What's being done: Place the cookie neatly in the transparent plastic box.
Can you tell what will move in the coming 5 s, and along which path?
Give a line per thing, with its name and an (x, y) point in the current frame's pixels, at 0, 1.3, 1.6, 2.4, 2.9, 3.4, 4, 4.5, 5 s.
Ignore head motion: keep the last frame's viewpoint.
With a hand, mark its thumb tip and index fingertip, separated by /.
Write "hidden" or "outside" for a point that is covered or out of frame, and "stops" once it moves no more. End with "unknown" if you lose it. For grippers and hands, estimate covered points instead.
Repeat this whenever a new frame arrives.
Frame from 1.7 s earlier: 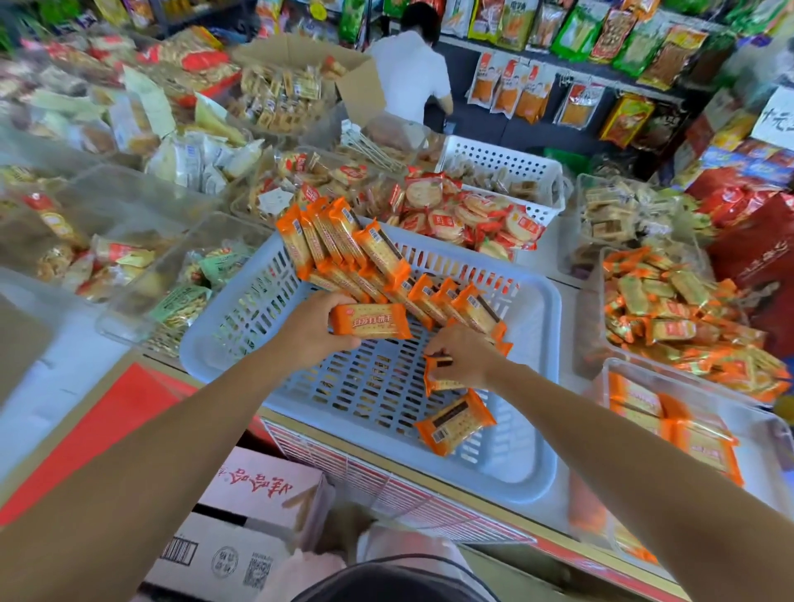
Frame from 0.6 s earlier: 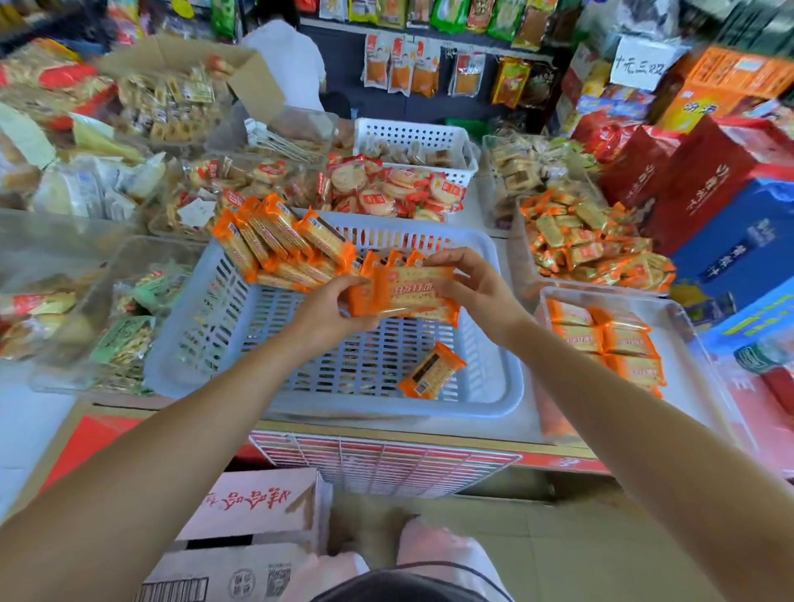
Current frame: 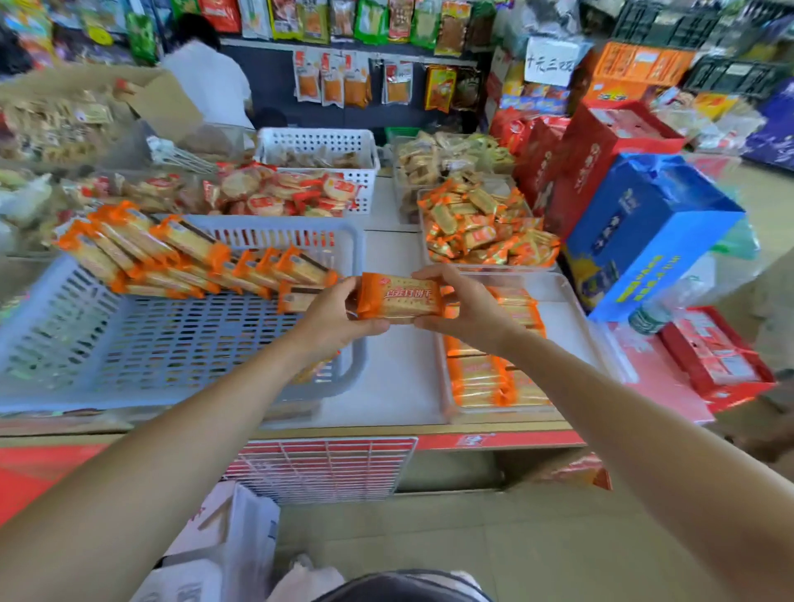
orange cracker packet: (399, 297) (531, 368) stops
orange cracker packet: (310, 369) (310, 369) (310, 369) (310, 369) (300, 366) (290, 363) (251, 332) (242, 310) (216, 305)
left hand: (393, 329)/(378, 289) (504, 384)/(502, 344) (506, 381)/(499, 337) (510, 361)/(503, 330) (374, 329)/(381, 328) (223, 392)/(221, 364) (229, 386)/(216, 353) (252, 331)/(223, 311) (210, 320)/(195, 285)
right hand: (417, 324)/(416, 281) (546, 380)/(542, 342) (538, 380)/(540, 326) (517, 364)/(527, 315) (408, 292)/(398, 286) (285, 376)/(270, 366) (243, 319)/(217, 292) (269, 304)/(240, 287) (292, 318)/(275, 271)

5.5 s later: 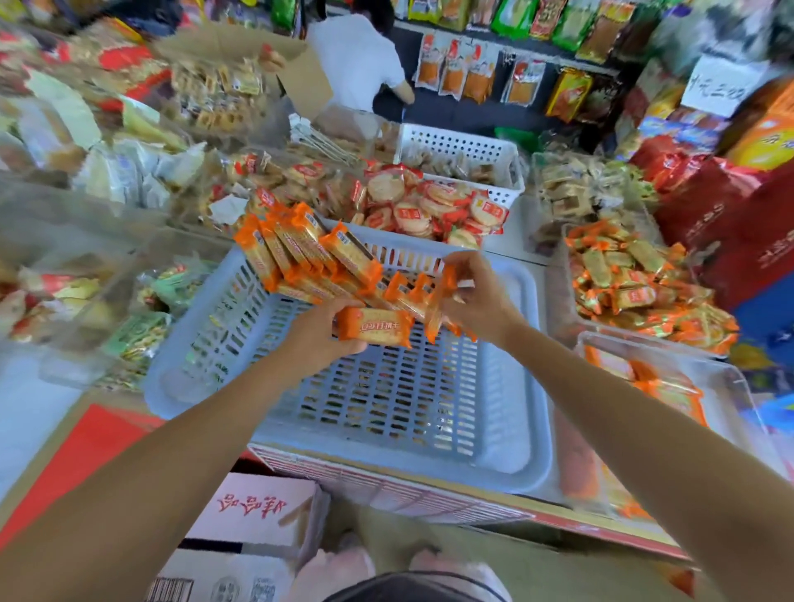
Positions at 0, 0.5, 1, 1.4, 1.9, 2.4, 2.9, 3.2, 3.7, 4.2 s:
orange cracker packet: (373, 325) (406, 318) (596, 371) (706, 439) hidden hidden hidden hidden hidden hidden
orange cracker packet: (440, 302) (461, 317) (638, 376) (764, 453) (695, 414) (621, 360) (613, 358) (613, 358) hidden hidden
left hand: (370, 342)/(364, 299) (426, 340)/(414, 296) (599, 404)/(601, 342) (752, 460)/(711, 392) (646, 409)/(631, 372) (626, 378)/(599, 343) (619, 379)/(604, 344) (625, 376)/(602, 344) (652, 369)/(645, 356) (352, 335)/(327, 299)
right hand: (437, 300)/(442, 266) (480, 341)/(485, 301) (645, 413)/(654, 373) (760, 488)/(782, 454) (702, 437)/(709, 408) (631, 381)/(631, 356) (628, 374)/(621, 351) (634, 374)/(625, 348) (639, 322)/(623, 315) (431, 305)/(418, 295)

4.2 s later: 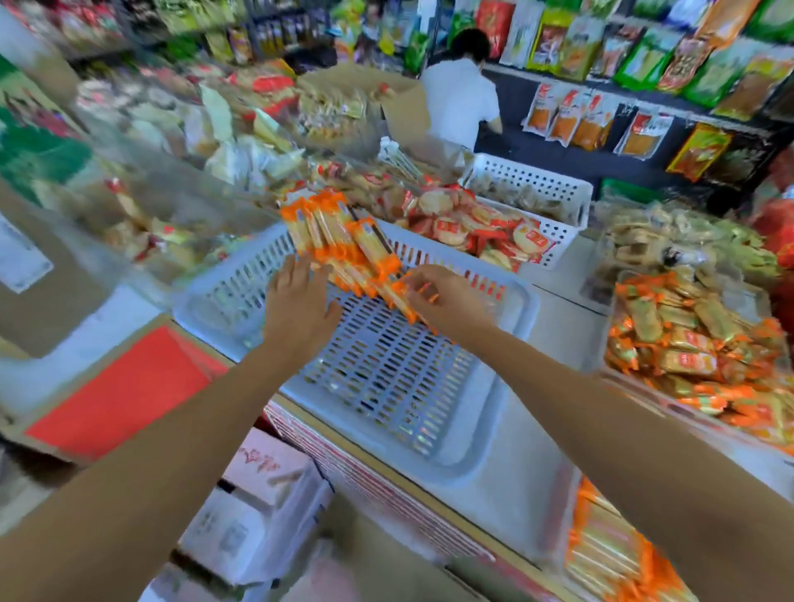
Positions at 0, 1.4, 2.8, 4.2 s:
orange cracker packet: (373, 247) (339, 235) (414, 260) hidden
orange cracker packet: (342, 226) hidden (469, 270) (628, 456)
left hand: (334, 299)/(325, 266) (315, 238)/(310, 219) (406, 269)/(400, 236) (620, 476)/(616, 415)
right hand: (410, 290)/(401, 280) (343, 230)/(348, 208) (481, 298)/(500, 267) (636, 482)/(658, 445)

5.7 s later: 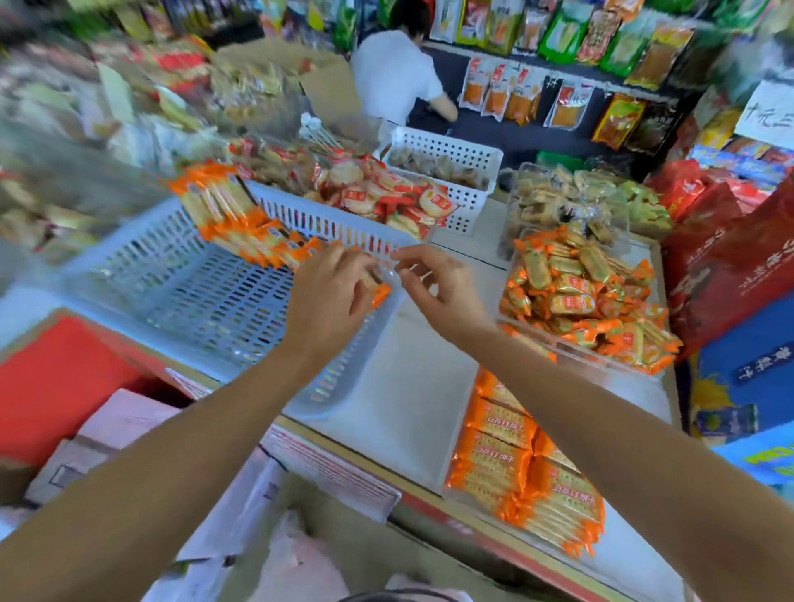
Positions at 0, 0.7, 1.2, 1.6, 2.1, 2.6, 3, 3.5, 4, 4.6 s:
orange cracker packet: (236, 199) (236, 199) (234, 189) (221, 183) (177, 197) (166, 210) (177, 209) (229, 222) hidden hidden
orange cracker packet: (222, 201) (222, 201) (222, 201) (220, 195) (218, 187) (216, 180) (199, 154) (253, 214) (410, 274) (520, 413)
left hand: (356, 280)/(370, 264) (154, 224)/(149, 190) (162, 227)/(156, 194) (172, 206)/(167, 174) (151, 211)/(149, 190) (140, 217)/(132, 194) (155, 216)/(142, 192) (223, 229)/(225, 203) (386, 277)/(385, 241) (495, 391)/(487, 374)
right hand: (406, 272)/(396, 260) (212, 194)/(217, 179) (212, 189)/(224, 158) (211, 182)/(211, 152) (187, 189)/(178, 166) (203, 188)/(213, 171) (206, 151)/(211, 128) (261, 230)/(267, 197) (423, 305)/(430, 259) (529, 437)/(538, 396)

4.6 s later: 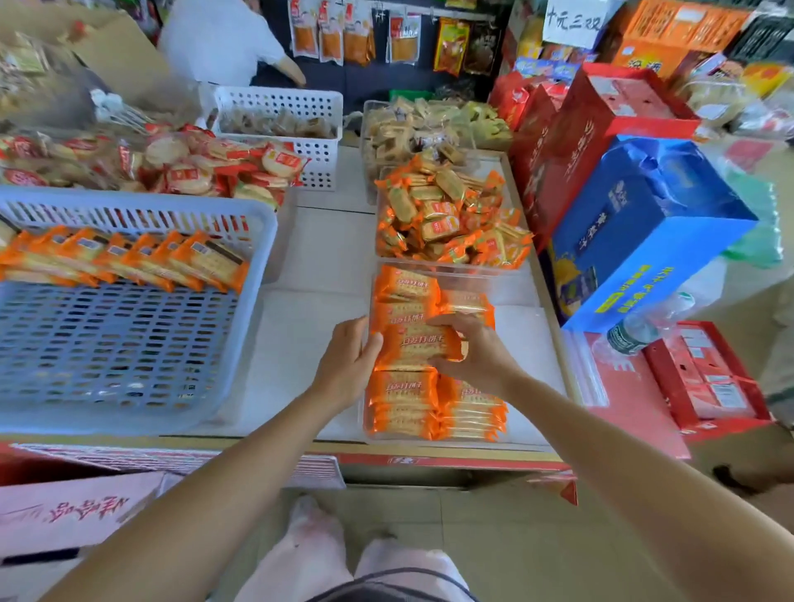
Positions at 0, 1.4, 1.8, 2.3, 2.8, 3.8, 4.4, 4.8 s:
left hand: (384, 331)/(377, 318) (363, 327)/(375, 313) (154, 272)/(169, 258) outside outside outside outside outside
right hand: (429, 360)/(428, 321) (400, 308)/(394, 287) (233, 254)/(220, 254) outside outside outside outside outside

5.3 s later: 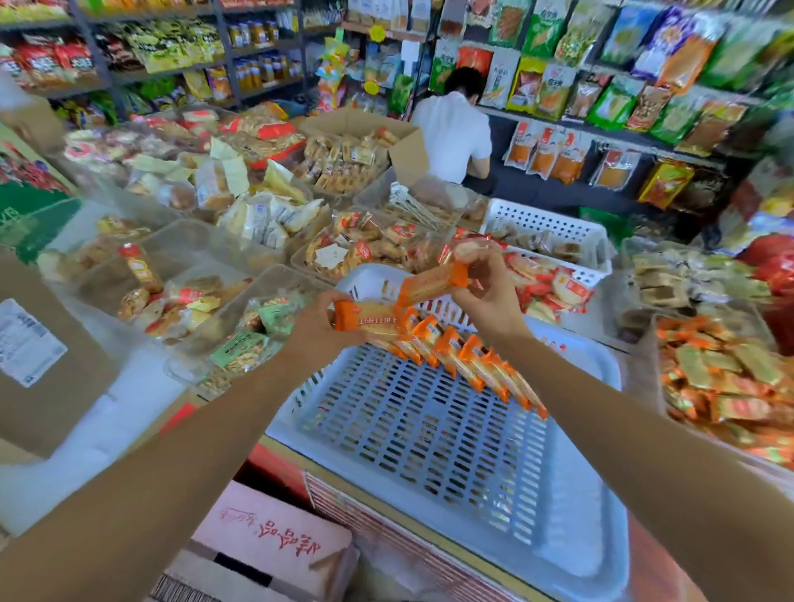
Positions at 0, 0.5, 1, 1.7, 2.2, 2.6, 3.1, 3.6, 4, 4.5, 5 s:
orange cracker packet: (366, 317) (535, 369) (756, 513) hidden hidden hidden hidden hidden hidden hidden hidden
orange cracker packet: (433, 283) (579, 370) (792, 515) outside outside outside outside outside hidden hidden hidden
left hand: (371, 336)/(355, 301) (563, 392)/(537, 349) (775, 539)/(750, 471) outside/(718, 551) outside/(725, 547) outside/(736, 550) outside/(746, 546) (604, 427)/(602, 416) (380, 351)/(378, 332) (343, 325)/(344, 286) (339, 328)/(340, 286)
right hand: (454, 290)/(459, 270) (600, 403)/(603, 357) outside outside/(765, 601) outside/(752, 561) outside/(751, 559) outside/(771, 554) (664, 440)/(648, 429) (451, 352)/(445, 334) (388, 331)/(396, 305) (384, 336)/(393, 308)

